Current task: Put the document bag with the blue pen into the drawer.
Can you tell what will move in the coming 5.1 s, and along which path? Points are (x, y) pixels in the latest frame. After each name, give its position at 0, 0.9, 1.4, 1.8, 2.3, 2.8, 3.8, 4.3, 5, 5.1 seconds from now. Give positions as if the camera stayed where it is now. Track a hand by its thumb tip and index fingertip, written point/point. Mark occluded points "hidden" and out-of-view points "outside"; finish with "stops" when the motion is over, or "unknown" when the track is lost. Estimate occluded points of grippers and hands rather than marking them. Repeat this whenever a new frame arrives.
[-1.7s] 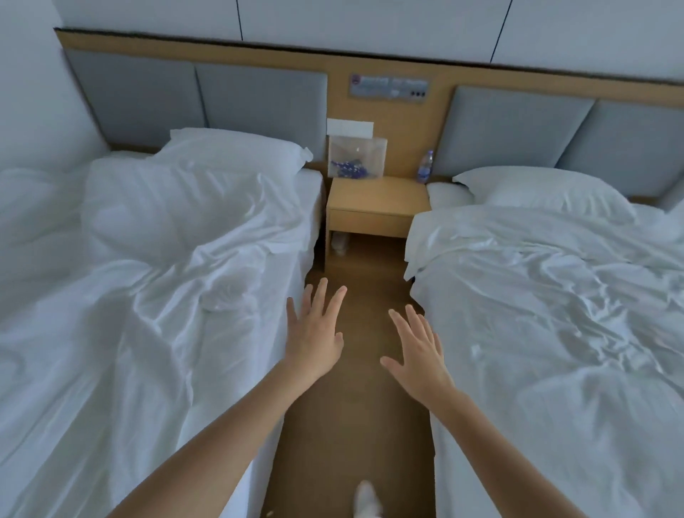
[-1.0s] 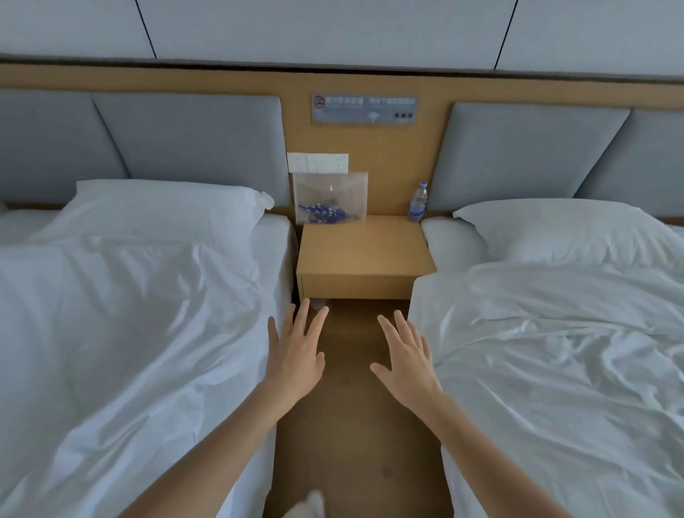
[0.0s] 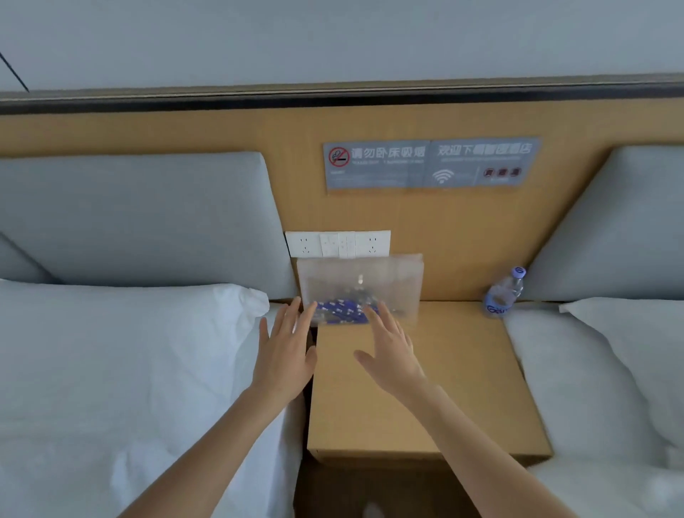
clear document bag with blue pens: (360, 289) (360, 289) (363, 289) (363, 293) (367, 297) (407, 278) hidden hidden hidden hidden
left hand: (308, 348)/(311, 304) (306, 281)/(300, 256) (307, 290)/(300, 280) (309, 301)/(305, 295) (308, 307)/(308, 307) (333, 279)/(333, 278) unknown
right hand: (357, 347)/(365, 298) (403, 276)/(408, 256) (410, 275)/(419, 271) (406, 295)/(411, 295) (410, 301)/(413, 300) (467, 292)/(472, 293) unknown

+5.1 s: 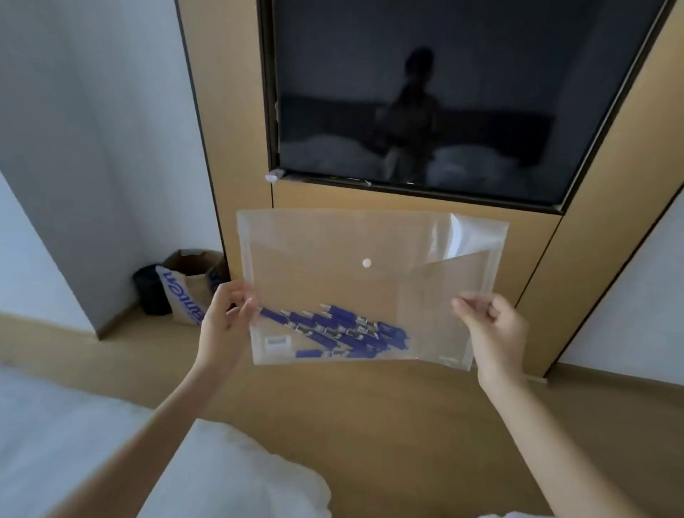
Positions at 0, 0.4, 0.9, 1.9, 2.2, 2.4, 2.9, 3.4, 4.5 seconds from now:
clear document bag with blue pens: (367, 288) (352, 221) (291, 173) (2, 171) outside outside outside outside outside
left hand: (251, 299)/(254, 293) (279, 229)/(279, 223) (238, 188)/(239, 182) outside outside outside outside outside outside
right hand: (452, 302)/(458, 298) (408, 225)/(412, 223) (331, 171)/(332, 168) (49, 158)/(52, 155) outside outside outside outside outside

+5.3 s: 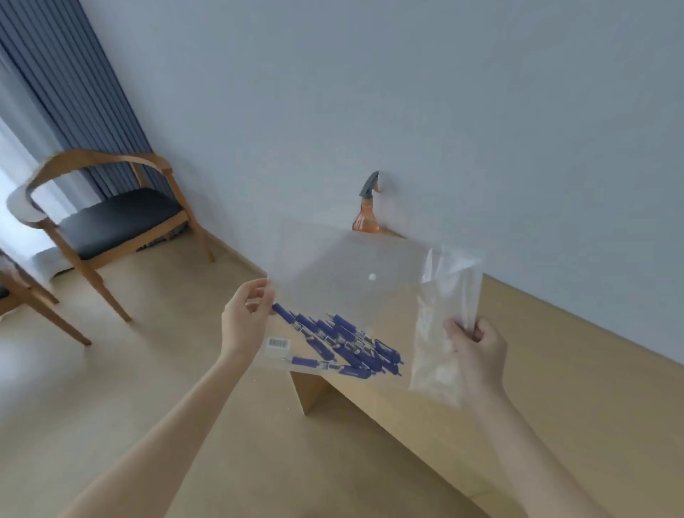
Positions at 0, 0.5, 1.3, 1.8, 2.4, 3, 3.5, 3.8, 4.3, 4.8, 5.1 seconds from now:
clear document bag with blue pens: (366, 309) (381, 323) (395, 334) stops
light wooden desk drawer: (398, 429) (398, 429) (398, 429) (398, 429) (398, 429) (398, 429) (398, 429) (361, 395) (356, 408) (337, 427) (320, 452)
left hand: (270, 286)/(271, 281) (313, 275)/(316, 271) (334, 290)/(346, 285) (336, 292)/(342, 280) (335, 371)/(344, 334) (318, 403)/(320, 392) (317, 374)/(329, 389) (319, 365)/(337, 382) (307, 375)/(327, 394) (282, 404)/(314, 424) (254, 432)/(292, 453)
right hand: (447, 323)/(456, 334) (445, 360)/(455, 370) (462, 366)/(478, 366) (460, 368)/(502, 363) (377, 412)/(403, 376) (393, 479)/(403, 480) (432, 469)/(405, 446) (438, 465)/(418, 447) (432, 487)/(411, 459) outside/(391, 494) outside

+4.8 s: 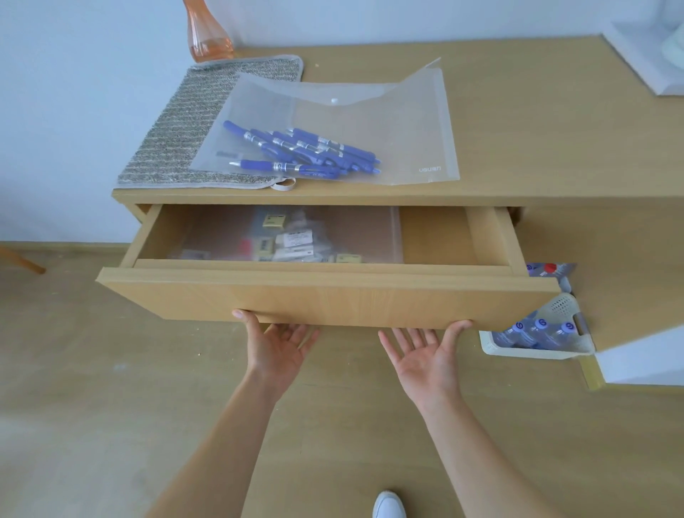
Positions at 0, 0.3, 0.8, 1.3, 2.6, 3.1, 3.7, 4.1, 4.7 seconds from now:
clear document bag with blue pens: (330, 129) (330, 129) (330, 129) (330, 129) (330, 129) (332, 132) (319, 183) (286, 248) (274, 287)
light wooden desk drawer: (328, 278) (325, 318) (319, 381) (317, 390) (332, 387) stops
left hand: (241, 302)/(297, 306) (224, 356)/(290, 352) (202, 443)/(281, 422) (182, 486)/(262, 470) (284, 191)/(269, 104) (307, 193)/(298, 112) (235, 279)/(273, 201) (192, 401)/(234, 266) (203, 435)/(222, 318)
right hand: (466, 318)/(419, 310) (477, 375)/(418, 352) (492, 469)/(429, 430) (477, 485)/(429, 457) (390, 164)/(394, 63) (341, 193)/(361, 110) (355, 225)/(349, 178) (316, 309)/(320, 247) (291, 353)/(307, 328)

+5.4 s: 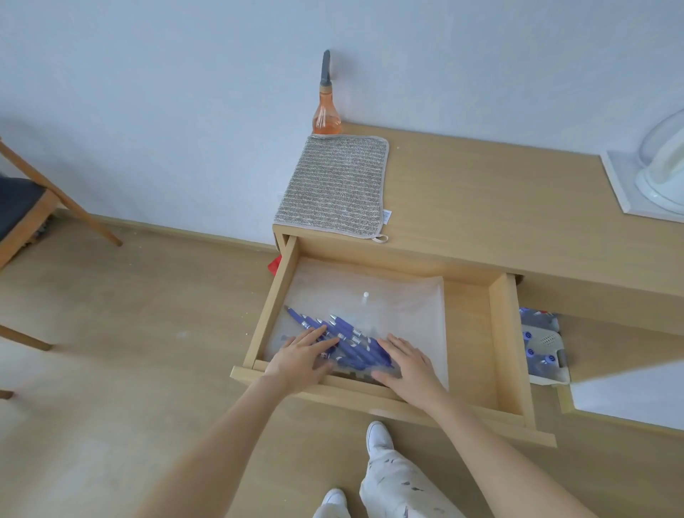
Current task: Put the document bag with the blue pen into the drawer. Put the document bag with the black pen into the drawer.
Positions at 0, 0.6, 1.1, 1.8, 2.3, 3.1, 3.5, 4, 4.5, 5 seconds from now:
clear document bag with blue pens: (360, 324) (359, 330) (360, 292) (360, 292) (360, 292) hidden hidden hidden hidden hidden
light wooden desk drawer: (387, 372) (387, 372) (385, 364) (388, 326) (392, 299) (398, 278) (401, 275) stops
left hand: (333, 359)/(337, 332) (331, 368)/(330, 353) (348, 389)/(353, 338) (344, 330)/(376, 287) (383, 285)/(400, 238) (381, 257)/(393, 223) (377, 263)/(388, 226) (403, 247)/(394, 224) (533, 290)/(548, 259) outside
right hand: (372, 369)/(378, 334) (376, 384)/(380, 350) (401, 407)/(427, 355) (402, 355)/(448, 300) (409, 305)/(448, 256) (438, 278)/(452, 245) (444, 261)/(452, 240) (454, 259)/(459, 235) (586, 358)/(603, 338) outside

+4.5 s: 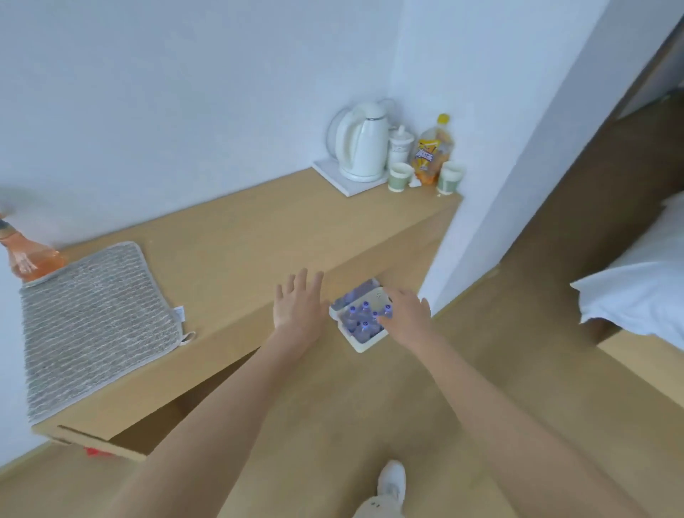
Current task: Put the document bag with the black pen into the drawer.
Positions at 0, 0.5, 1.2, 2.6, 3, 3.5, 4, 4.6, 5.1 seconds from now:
left hand: (325, 294)/(319, 266) (506, 281)/(506, 249) (680, 257)/outside (663, 139)/(665, 129) outside outside outside outside outside
right hand: (383, 313)/(382, 291) (566, 321)/(585, 291) outside (677, 157)/outside outside outside outside outside outside

